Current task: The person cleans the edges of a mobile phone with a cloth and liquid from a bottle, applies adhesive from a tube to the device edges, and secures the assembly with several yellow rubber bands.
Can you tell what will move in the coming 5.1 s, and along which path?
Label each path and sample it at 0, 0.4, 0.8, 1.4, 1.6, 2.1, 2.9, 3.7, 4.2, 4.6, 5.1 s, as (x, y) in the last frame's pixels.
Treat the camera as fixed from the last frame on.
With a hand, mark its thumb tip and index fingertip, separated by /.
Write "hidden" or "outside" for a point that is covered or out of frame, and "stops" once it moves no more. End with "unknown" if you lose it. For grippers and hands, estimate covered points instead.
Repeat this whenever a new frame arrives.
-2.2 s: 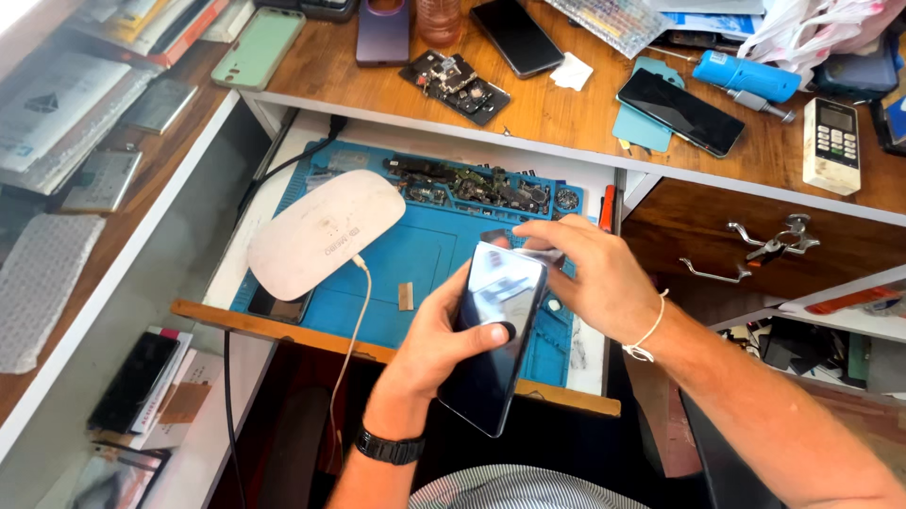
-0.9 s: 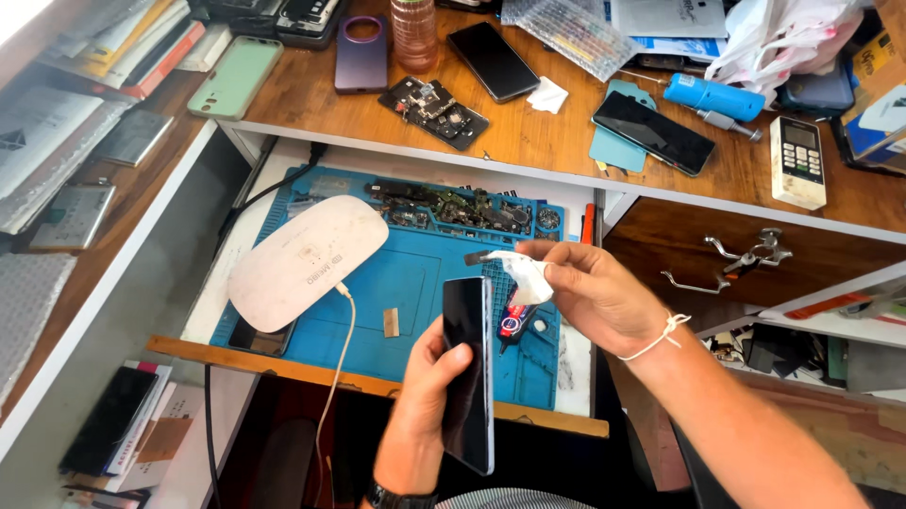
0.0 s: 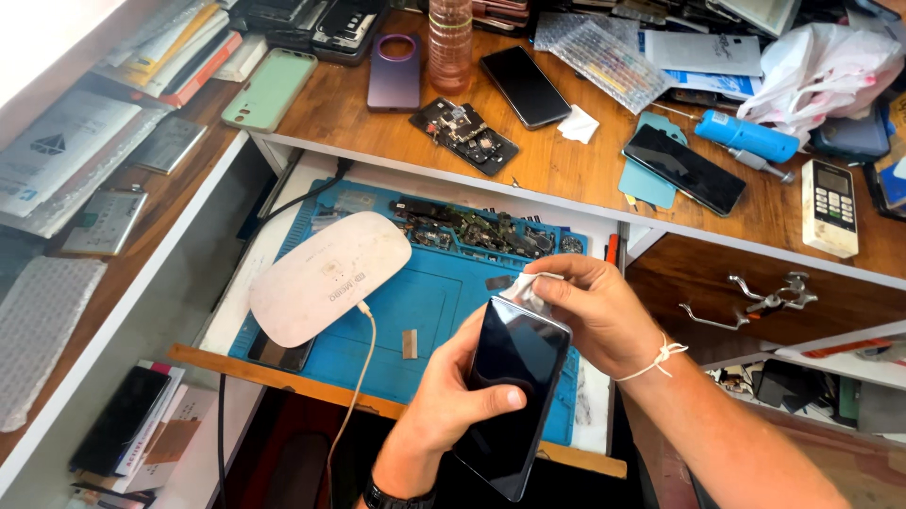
curved-screen smartphone with light blue frame: (511, 396) (506, 349) (476, 328) (448, 341) (469, 352) (495, 367) (495, 362) (499, 358) (508, 359) (513, 370) (512, 372)
small white cleaning cloth: (527, 287) (500, 251) (480, 235) (448, 246) (466, 258) (492, 265) (494, 264) (496, 261) (515, 258) (523, 270) (599, 282)
clear pinkish plastic bottle: (450, 40) (450, 40) (450, 40) (479, 121) (510, 146) (553, 141) (558, 131) (560, 137) (610, 79) (585, 136) (585, 136)
left hand: (521, 396)/(520, 309) (517, 356)/(507, 275) (487, 329)/(473, 261) (461, 341)/(452, 270) (485, 353)/(469, 276) (516, 366)/(494, 282) (512, 358)/(495, 284) (515, 354)/(499, 280) (525, 354)/(510, 279) (526, 369)/(517, 295) (525, 356)/(515, 303)
right hand: (539, 285)/(530, 270) (512, 257)/(502, 231) (491, 167)/(485, 144) (471, 142)/(445, 93) (498, 159)/(470, 139) (538, 159)/(514, 142) (536, 159)/(515, 147) (540, 168)/(516, 153) (567, 130)/(589, 69) (588, 188)/(588, 163) (613, 263)/(608, 268)

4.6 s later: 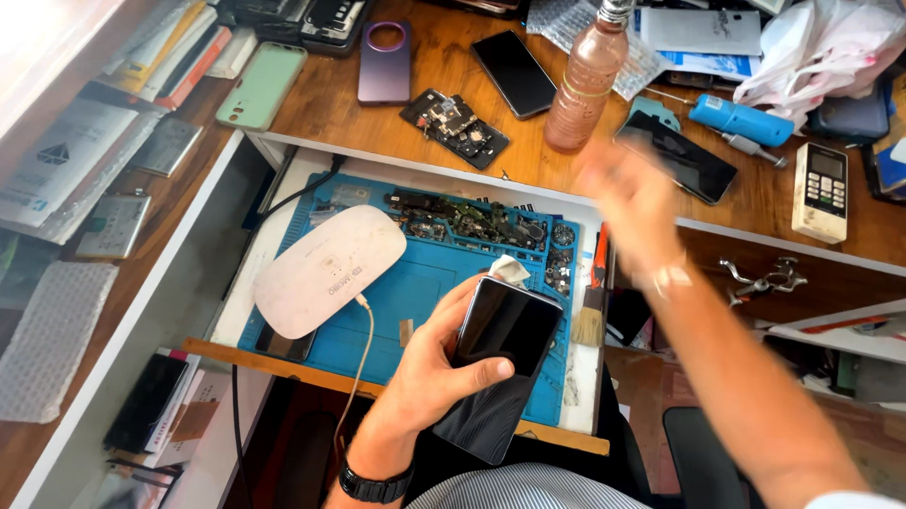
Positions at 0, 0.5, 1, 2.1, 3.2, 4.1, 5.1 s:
small white cleaning cloth: (508, 270) (586, 281) (550, 294) (539, 352) (533, 396) (605, 423) (561, 389)
left hand: (508, 370)/(504, 294) (509, 356)/(504, 298) (507, 351)/(502, 305) (504, 352)/(503, 308) (505, 342)/(505, 302) (510, 334)/(523, 309) (495, 326)/(504, 299)
right hand: (581, 178)/(583, 151) (600, 262)/(595, 267) (557, 297)/(557, 284) (558, 354)/(542, 347) (540, 400)/(530, 397) (607, 411)/(599, 403) (571, 387)/(567, 366)

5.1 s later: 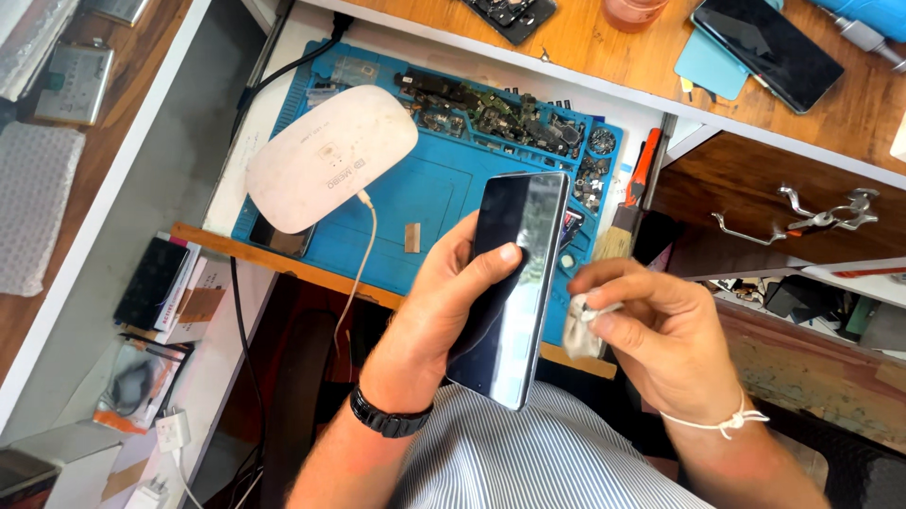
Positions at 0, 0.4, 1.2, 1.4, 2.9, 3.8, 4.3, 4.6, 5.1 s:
curved-screen smartphone with light blue frame: (507, 288) (509, 291) (510, 292) (515, 294) (518, 302) (524, 314) (531, 336) (512, 330) (550, 346)
small white cleaning cloth: (583, 327) (589, 281) (544, 346) (567, 245) (524, 386) (527, 379) (603, 183) (472, 208) (472, 208)
left hand: (515, 249)/(530, 215) (519, 251)/(534, 217) (520, 252)/(536, 222) (522, 254)/(538, 223) (520, 260)/(544, 229) (528, 270)/(558, 244) (533, 288)/(555, 239) (516, 281)/(530, 231) (538, 304)/(531, 241)
right hand: (597, 326)/(595, 302) (584, 284)/(595, 267) (546, 348)/(540, 344) (571, 274)/(559, 268) (524, 408)/(515, 401) (536, 394)/(526, 384) (610, 172)/(612, 163) (593, 251)/(592, 234) (570, 346)/(592, 249)

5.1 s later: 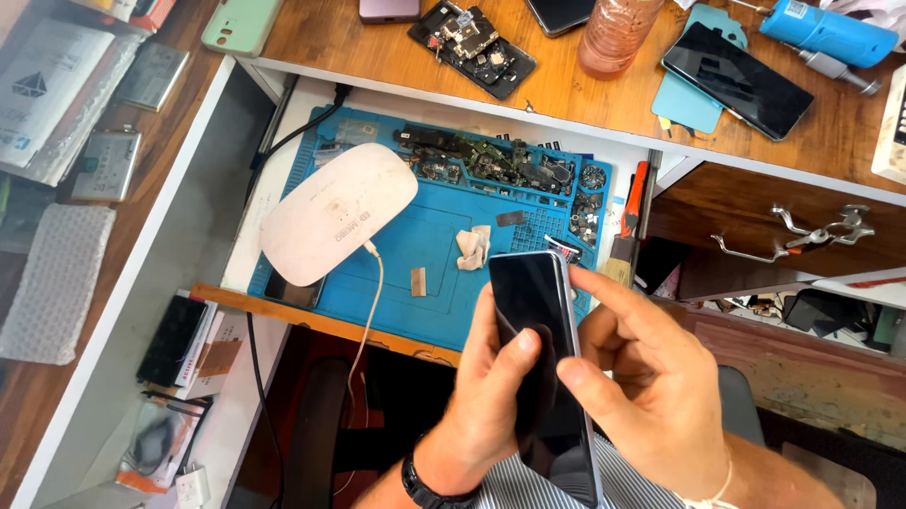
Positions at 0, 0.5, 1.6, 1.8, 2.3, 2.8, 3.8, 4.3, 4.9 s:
curved-screen smartphone with light blue frame: (546, 373) (558, 381) (589, 358) (582, 358) (582, 376) (561, 376) (422, 320) (403, 307) (419, 315)
left hand: (532, 333)/(524, 273) (544, 338)/(551, 279) (549, 334)/(488, 254) (539, 329)/(483, 252) (537, 352)/(495, 273) (432, 303)/(472, 283) (422, 331)/(423, 276) (408, 338)/(412, 281) (421, 327)/(422, 284)
right hand: (564, 373)/(577, 279) (572, 365)/(595, 279) (573, 287)/(536, 257) (556, 299)/(516, 278) (571, 318)/(549, 264) (540, 327)/(512, 282) (524, 271)/(503, 251) outside (904, 179)/(894, 162)

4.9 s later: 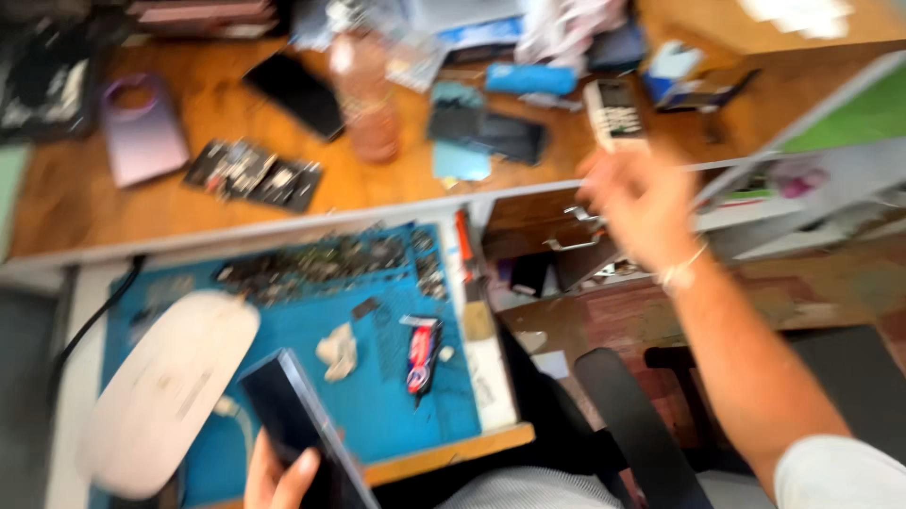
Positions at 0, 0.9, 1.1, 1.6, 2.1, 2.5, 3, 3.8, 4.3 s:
curved-screen smartphone with light blue frame: (307, 438) (307, 419) (326, 424) (343, 430) (351, 427) (355, 425) stops
red and black adhesive tube: (420, 356) (446, 364) (492, 349) (530, 447) (514, 448) (508, 447) (513, 450) (511, 443) (511, 427)
left hand: (312, 450)/(301, 402) (302, 427)/(301, 380) (308, 431)/(322, 376) (320, 440)/(334, 378) (326, 438)/(341, 374) (331, 434)/(347, 375) (338, 433)/(351, 370) stops
right hand: (610, 171)/(599, 161) (444, 378)/(439, 361) (478, 368)/(485, 346) (533, 470)/(468, 460) (497, 462)/(448, 447) (487, 464)/(441, 452) (500, 472)/(449, 455) (491, 439)/(445, 426) (487, 436)/(451, 429)

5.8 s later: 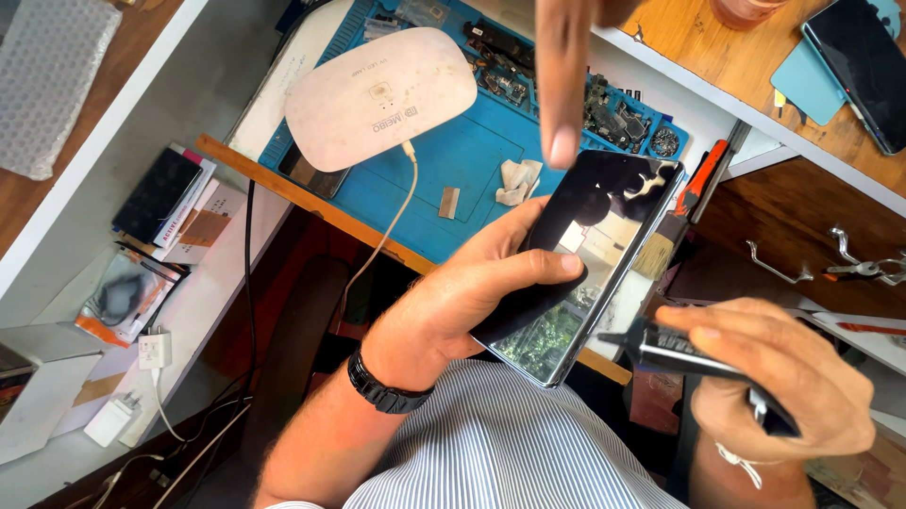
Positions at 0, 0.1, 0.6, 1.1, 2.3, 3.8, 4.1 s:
red and black adhesive tube: (702, 366) (699, 372) (702, 362) (706, 362) (731, 339) (731, 328) (750, 297)
left hand: (572, 260)/(595, 216) (571, 258)/(592, 220) (567, 265)/(592, 224) (568, 268)/(585, 243) (578, 269)/(595, 220) stops
right hand: (726, 319)/(715, 299) (705, 346)/(699, 322) (726, 310)/(719, 298) (717, 335)/(706, 315) (745, 295)/(743, 286) (741, 295)/(740, 284) (743, 287)/(744, 272)

